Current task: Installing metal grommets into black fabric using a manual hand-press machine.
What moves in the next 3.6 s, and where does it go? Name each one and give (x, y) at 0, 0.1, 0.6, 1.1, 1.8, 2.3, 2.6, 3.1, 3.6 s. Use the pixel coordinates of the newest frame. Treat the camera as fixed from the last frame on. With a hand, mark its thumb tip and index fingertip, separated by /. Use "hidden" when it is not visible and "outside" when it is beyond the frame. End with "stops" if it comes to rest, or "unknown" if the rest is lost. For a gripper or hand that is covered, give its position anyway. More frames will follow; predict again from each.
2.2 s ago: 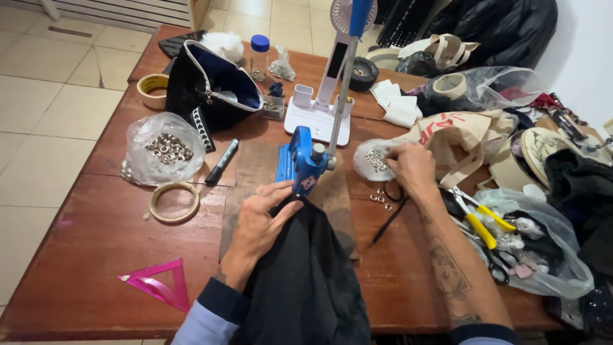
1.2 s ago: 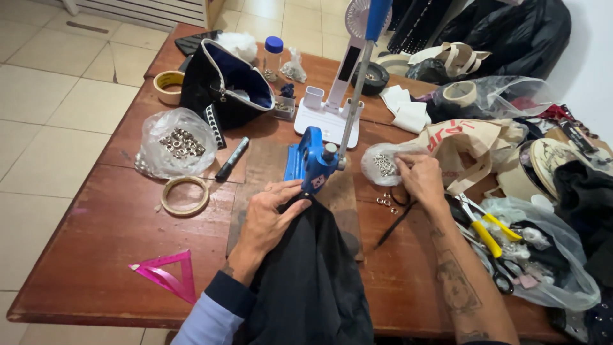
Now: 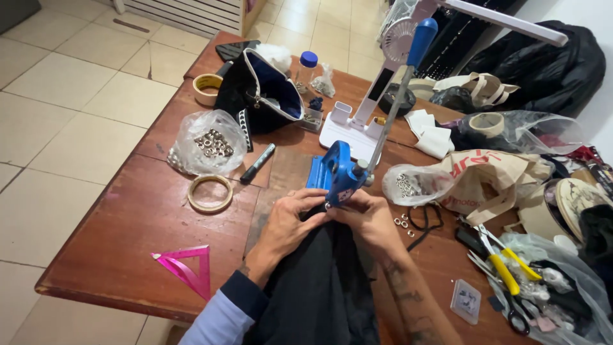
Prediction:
black fabric garment: (318, 287) (319, 289) (317, 292) (319, 286) (322, 275) (326, 273) (316, 275) (310, 282) (323, 292)
metal press lever with blue grip: (399, 98) (399, 98) (399, 98) (399, 98) (399, 98) (429, 172) (391, 241) (372, 252) (416, 102)
right hand: (324, 215)/(331, 206) (320, 214)/(328, 203) (321, 215)/(330, 204) (325, 215)/(335, 204) (440, 111)/(398, 90) (511, 156)/(426, 182) (409, 300)/(382, 301) (351, 310)/(354, 325) (486, 14)/(433, 18)

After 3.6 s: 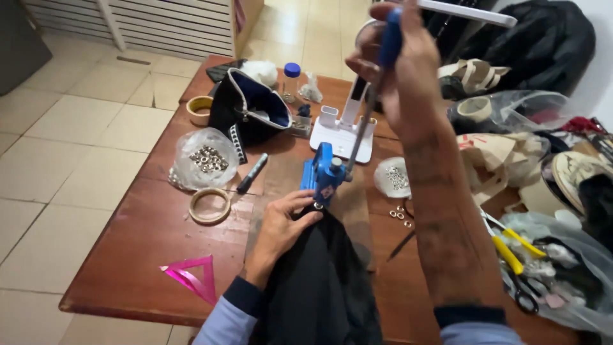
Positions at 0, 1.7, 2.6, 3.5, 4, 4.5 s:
black fabric garment: (318, 286) outside (322, 315) (334, 298) (329, 304) (321, 313)
silver metal grommet: hidden hidden hidden (406, 210) (349, 199) (316, 201)
left hand: (318, 216)/(315, 201) (281, 330)/(297, 335) (308, 256)/(307, 266) (299, 257)/(296, 257) (305, 256)/(300, 253) (307, 260)/(301, 259)
right hand: (415, 5)/(375, 13) (482, 332)/(480, 330) (388, 262)/(384, 260) (396, 214)/(395, 201) (356, 199)/(353, 191) (320, 209)/(323, 197)

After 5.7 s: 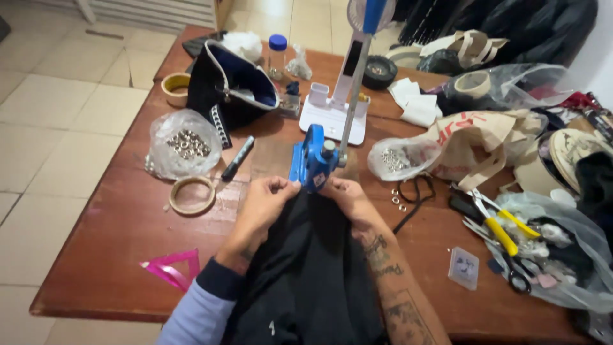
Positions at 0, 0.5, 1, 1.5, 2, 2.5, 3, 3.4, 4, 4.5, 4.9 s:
small silver grommet washer: hidden hidden hidden hidden hidden (403, 162) (398, 162) (370, 173) (303, 198) hidden hidden
left hand: (300, 184)/(297, 188) (300, 192)/(308, 180) (313, 205)/(312, 187) (313, 206)/(312, 188) (314, 204)/(311, 186) (312, 205)/(310, 187) stops
right hand: (318, 182)/(322, 187) (315, 185)/(319, 190) (319, 189)/(317, 191) (400, 160)/(397, 154) (403, 159)/(401, 151) (403, 163)/(402, 155) (397, 164)/(398, 157) (369, 174)/(372, 167) (304, 203)/(307, 200) (295, 203)/(302, 200) (298, 204)/(308, 193)

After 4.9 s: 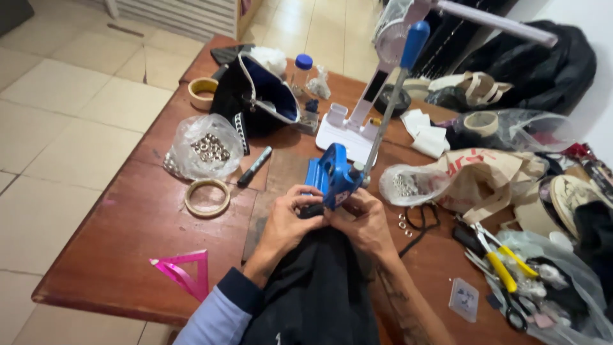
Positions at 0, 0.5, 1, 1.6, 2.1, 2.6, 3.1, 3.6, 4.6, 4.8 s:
metal press lever with blue grip: (394, 101) (394, 101) (394, 101) (394, 101) (394, 101) (394, 101) (406, 218) (379, 270) (407, 99) (404, 109)
left hand: (331, 225)/(328, 206) (331, 224)/(328, 204) (330, 223)/(326, 205) (327, 223)/(325, 204) (332, 222)/(327, 204) (330, 225)/(326, 206) (327, 224)/(325, 210) (326, 225)/(324, 211) (325, 222)/(323, 209) (326, 230)/(316, 192)
right hand: (321, 220)/(331, 210) (317, 218)/(326, 209) (322, 213)/(329, 212) (319, 213)/(332, 211) (316, 218)/(327, 210) (466, 101)/(421, 70) (482, 220)/(421, 264) (349, 303)/(361, 325) (459, 38)/(415, 32) (378, 146)/(359, 146)

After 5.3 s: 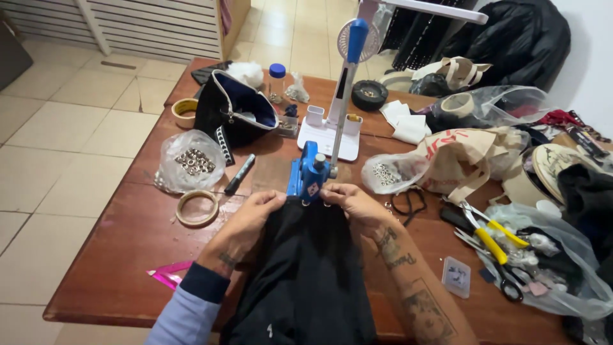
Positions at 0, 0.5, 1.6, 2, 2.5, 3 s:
black fabric garment: (305, 273) (342, 331) (332, 294) (335, 293) (327, 310) (317, 304)
silver metal grommet: (395, 213) (395, 213) (395, 213) (395, 205) (312, 200) (308, 200)
left hand: (286, 198)/(289, 203) (305, 276)/(299, 291) (300, 265)/(297, 261) (302, 260)/(297, 258) (302, 268)/(299, 267) (299, 254)/(304, 255)
right hand: (317, 195)/(320, 199) (405, 269)/(399, 271) (361, 242)/(360, 239) (395, 209)/(396, 204) (315, 205)/(316, 200) (328, 249)/(322, 252)

